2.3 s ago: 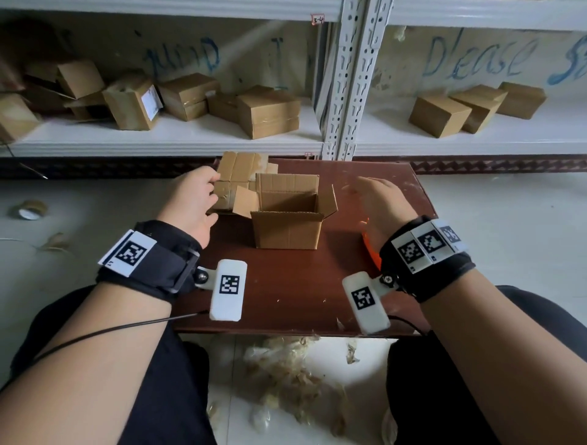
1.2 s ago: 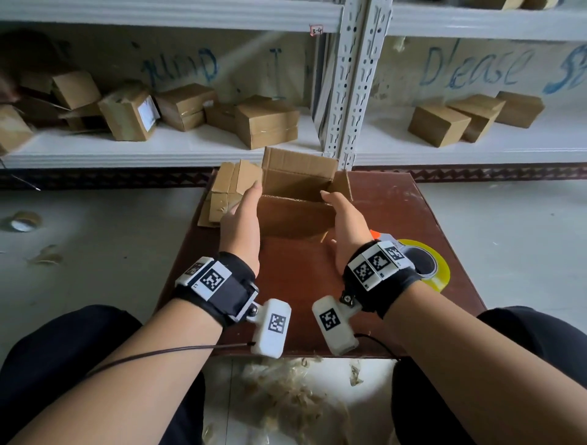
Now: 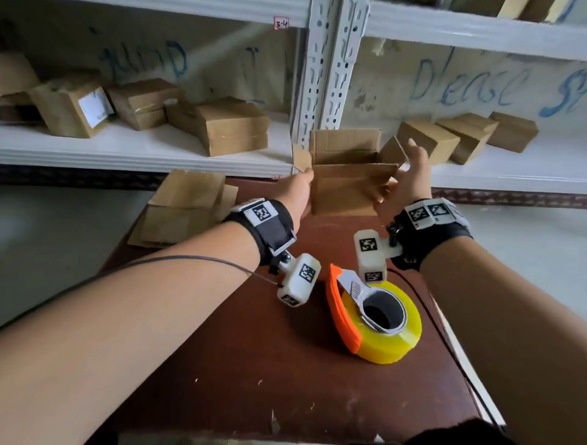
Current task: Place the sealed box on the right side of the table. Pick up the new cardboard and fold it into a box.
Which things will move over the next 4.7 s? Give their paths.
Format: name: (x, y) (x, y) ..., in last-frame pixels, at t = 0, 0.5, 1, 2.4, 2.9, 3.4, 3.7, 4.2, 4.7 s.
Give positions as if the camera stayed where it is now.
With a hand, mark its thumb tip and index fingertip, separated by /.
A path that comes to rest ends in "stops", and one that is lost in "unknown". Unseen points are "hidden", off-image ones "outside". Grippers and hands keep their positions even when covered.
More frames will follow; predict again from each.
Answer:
open cardboard box: (349, 176) (373, 195) (370, 191) stops
small foldable cardboard carton: (186, 200) (186, 200) (186, 200) (186, 200) (186, 210) (230, 244) (240, 267) (259, 272) (239, 259)
flat cardboard sheet: hidden hidden hidden hidden hidden hidden (166, 240) (209, 205) (172, 215)
left hand: (313, 168)/(317, 179) (340, 167)/(338, 184) (283, 143)/(282, 161) (118, 179)/(135, 191) (138, 180)/(149, 198) (160, 222)/(170, 220) (206, 254)/(211, 247) (233, 257)/(226, 230) (173, 211)/(177, 211)
right hand: (402, 138)/(382, 156) (412, 184)/(405, 186) (406, 178)/(400, 187) (175, 197)/(190, 205) (179, 193)/(190, 201) (226, 269)/(227, 247) (244, 240)/(248, 253) (260, 228)/(273, 240) (262, 265)/(245, 221)

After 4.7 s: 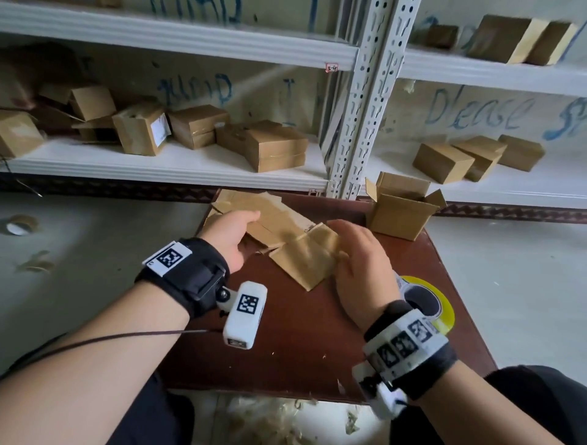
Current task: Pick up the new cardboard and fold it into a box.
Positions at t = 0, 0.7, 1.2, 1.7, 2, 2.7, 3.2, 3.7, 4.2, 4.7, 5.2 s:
small foldable cardboard carton: (308, 255) (321, 218) (324, 218) (318, 222) (317, 220) (313, 220) (312, 221) (315, 220) (314, 227) (322, 210) (318, 220)
flat cardboard sheet: (266, 218) (227, 213) stops
left hand: (262, 216)/(263, 216) (283, 194)/(277, 184) (290, 221)/(288, 205) (290, 222)/(280, 220) (281, 223)/(278, 215) (289, 238)/(282, 207) (288, 246)/(281, 210) (293, 266)/(262, 165) (295, 227)/(272, 173) (308, 256)/(294, 190) (296, 259)/(288, 198)
right hand: (340, 256)/(327, 223) (361, 249)/(347, 229) (352, 235)/(355, 222) (341, 240)/(345, 233) (339, 238)/(341, 229) (335, 242)/(337, 224) (331, 252)/(336, 215) (328, 252)/(335, 202) (322, 266)/(333, 194) (322, 257)/(361, 185) (337, 253)/(358, 196)

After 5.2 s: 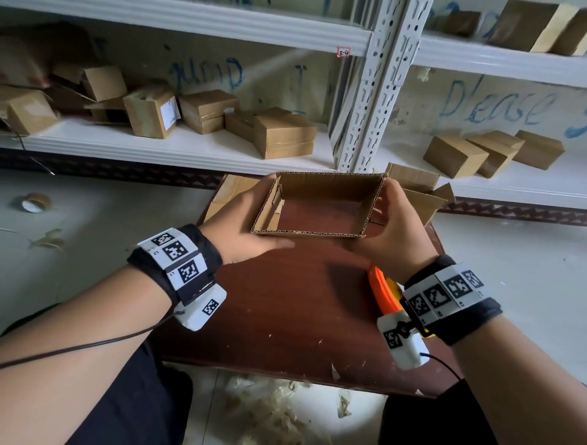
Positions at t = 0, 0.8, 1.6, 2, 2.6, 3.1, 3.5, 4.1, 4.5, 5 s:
small foldable cardboard carton: (319, 206) (302, 204) (307, 201) (310, 193) (311, 177) (323, 182) (319, 184) (318, 188) (320, 191) (320, 192)
left hand: (296, 243)/(291, 182) (280, 239)/(270, 178) (282, 238)/(282, 176) (290, 199)/(284, 175) (279, 187)/(236, 141) (273, 157)/(296, 159) (268, 160)/(293, 162) (269, 159)/(285, 155) (273, 164)/(284, 158) (277, 167)/(285, 158)
right hand: (336, 239)/(361, 182) (322, 249)/(335, 191) (317, 242)/(341, 183) (326, 218)/(362, 164) (385, 170)/(354, 165) (377, 174)/(349, 169) (368, 184)/(347, 180) (360, 188)/(344, 180) (353, 194)/(344, 190) (348, 207)/(342, 194)

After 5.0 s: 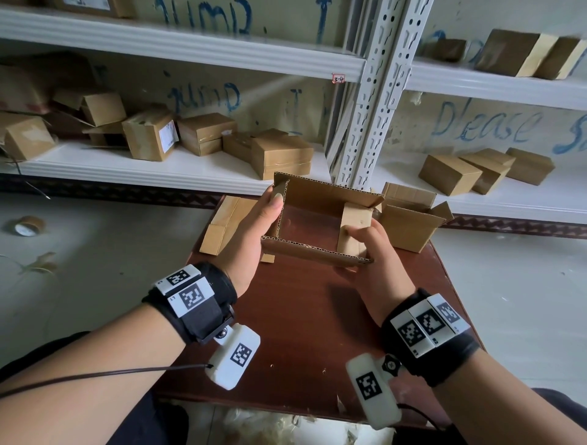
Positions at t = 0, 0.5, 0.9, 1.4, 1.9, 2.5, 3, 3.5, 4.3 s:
small foldable cardboard carton: (321, 218) (320, 221) (321, 221) (322, 223) (322, 226) (322, 228) (321, 232) (325, 236) (329, 235)
left hand: (278, 196)/(285, 183) (279, 202)/(296, 188) (282, 211)/(298, 197) (284, 223)/(298, 195) (288, 227)/(298, 200) (287, 232)/(300, 210) (285, 238)/(300, 209) (292, 242)/(304, 229) (287, 206)/(296, 242)

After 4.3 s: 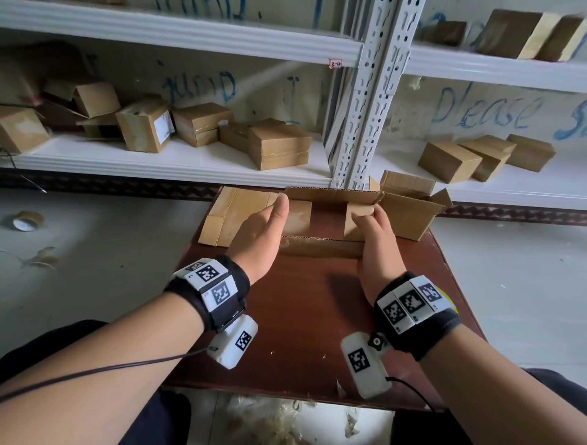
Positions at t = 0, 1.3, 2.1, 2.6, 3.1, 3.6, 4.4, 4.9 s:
small foldable cardboard carton: (327, 222) (321, 220) (327, 218) (326, 213) (317, 242) (312, 241) (310, 243) (310, 236)
left hand: (284, 193)/(294, 229) (306, 223)/(273, 189) (297, 221)/(277, 186) (292, 210)/(290, 182) (315, 222)/(281, 201) (306, 209)/(291, 199) (298, 208)/(274, 200) (296, 211)/(289, 213)
right hand: (354, 217)/(349, 205) (324, 235)/(346, 201) (344, 230)/(356, 193) (351, 233)/(381, 178) (364, 209)/(342, 215) (346, 228)/(332, 232) (330, 221)/(335, 213) (341, 212)/(335, 193)

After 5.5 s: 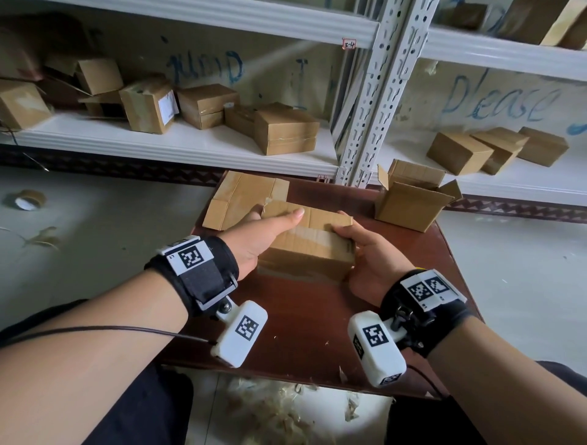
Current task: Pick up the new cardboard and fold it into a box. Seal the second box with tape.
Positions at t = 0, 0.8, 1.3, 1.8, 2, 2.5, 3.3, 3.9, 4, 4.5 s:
small foldable cardboard carton: (307, 242) (296, 281) (309, 280) (314, 282) (315, 290) (317, 298) (310, 282) (317, 271) stops
orange dispenser with yellow tape: (423, 307) (423, 307) (423, 307) (423, 307) (423, 307) (423, 307) (423, 307) (400, 315) (393, 300) (433, 282)
left hand: (302, 204)/(264, 205) (301, 246)/(265, 253) (310, 246)/(278, 258) (312, 243)/(293, 253) (312, 250)/(290, 258) (307, 273)/(271, 264) (329, 304)/(333, 285) (345, 307)/(340, 287) (344, 303)/(335, 280) (329, 207)/(338, 236)
right hand: (330, 229)/(331, 213) (317, 260)/(330, 250) (330, 256)/(345, 253) (334, 250)/(346, 243) (332, 258)/(349, 253) (328, 272)/(341, 272) (358, 270)/(386, 256) (363, 282)/(389, 282) (372, 265)/(391, 266) (369, 229)/(367, 231)

